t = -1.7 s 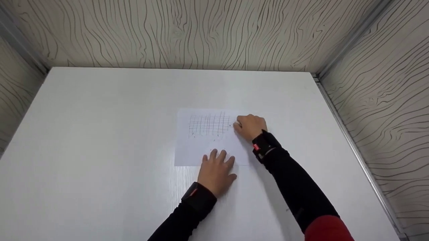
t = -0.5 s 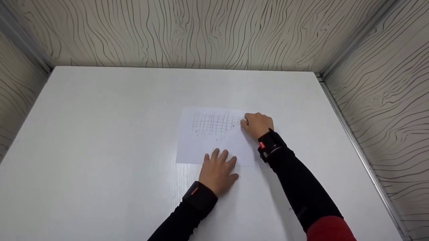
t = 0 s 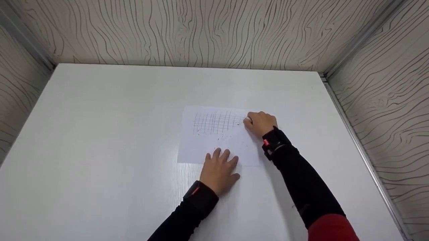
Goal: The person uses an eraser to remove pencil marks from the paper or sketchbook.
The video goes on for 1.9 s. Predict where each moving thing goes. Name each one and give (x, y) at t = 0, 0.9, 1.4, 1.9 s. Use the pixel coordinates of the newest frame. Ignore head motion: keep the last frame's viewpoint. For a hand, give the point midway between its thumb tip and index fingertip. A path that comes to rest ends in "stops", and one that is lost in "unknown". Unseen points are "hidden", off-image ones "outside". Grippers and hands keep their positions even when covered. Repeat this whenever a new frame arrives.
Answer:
small white eraser: (247, 120) (249, 116) (248, 116) (240, 126)
right hand: (255, 128) (253, 126) (254, 125) (245, 136)

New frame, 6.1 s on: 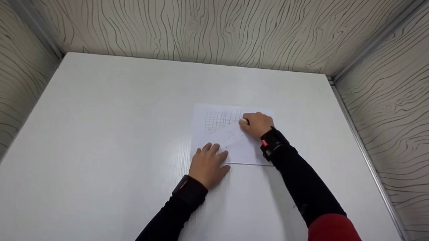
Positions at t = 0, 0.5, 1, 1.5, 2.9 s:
white paper sheet with pencil grid: (234, 134) (234, 134) (235, 135) (236, 133) (245, 135)
small white eraser: (243, 120) (241, 123) (250, 121) (259, 119) (227, 132)
left hand: (232, 165) (233, 165) (233, 165) (235, 166) (223, 166)

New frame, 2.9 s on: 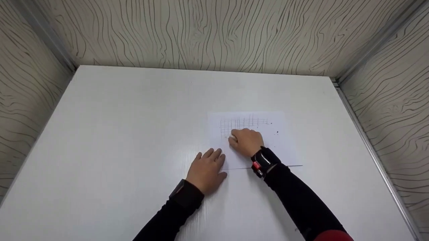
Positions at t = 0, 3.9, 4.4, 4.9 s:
small white eraser: (233, 137) (228, 131) (225, 138) (222, 137)
right hand: (240, 146) (233, 141) (233, 146) (230, 144)

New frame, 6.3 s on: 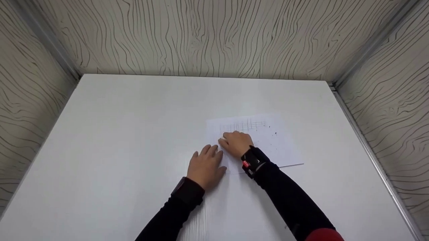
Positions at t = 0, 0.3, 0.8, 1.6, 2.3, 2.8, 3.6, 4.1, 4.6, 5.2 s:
small white eraser: (223, 139) (227, 137) (228, 135) (221, 137) (231, 134) (226, 139) (242, 127) (236, 135) (240, 132) (257, 131)
right hand: (229, 148) (234, 145) (233, 144) (230, 144) (238, 144) (234, 147) (247, 138) (242, 145) (247, 143) (259, 141)

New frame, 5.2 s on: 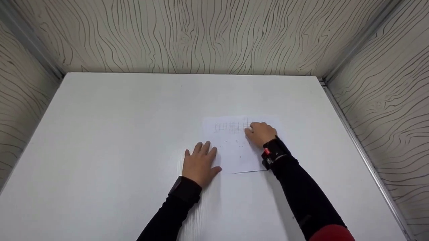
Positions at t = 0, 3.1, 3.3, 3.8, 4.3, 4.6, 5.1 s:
white paper sheet with pencil grid: (246, 144) (245, 144) (245, 144) (241, 150) (239, 150) (240, 149) (236, 152)
small white eraser: (249, 129) (222, 140) (243, 129) (234, 133) (226, 137) (238, 129) (242, 133)
left hand: (223, 164) (224, 164) (224, 164) (217, 170) stops
right hand: (251, 139) (230, 148) (248, 139) unknown

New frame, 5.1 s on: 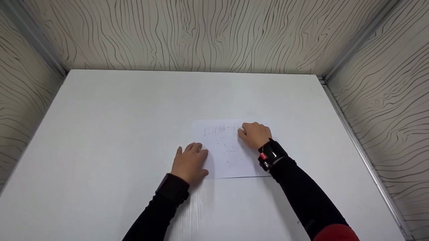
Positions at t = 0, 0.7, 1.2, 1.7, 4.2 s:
white paper sheet with pencil grid: (235, 148) (226, 146) (225, 146) (224, 145) hidden
small white eraser: (242, 129) (261, 131) (242, 129) (242, 130) hidden
left hand: (215, 166) (228, 167) (244, 166) (244, 165) unknown
right hand: (248, 139) (267, 140) (248, 138) (249, 136) unknown

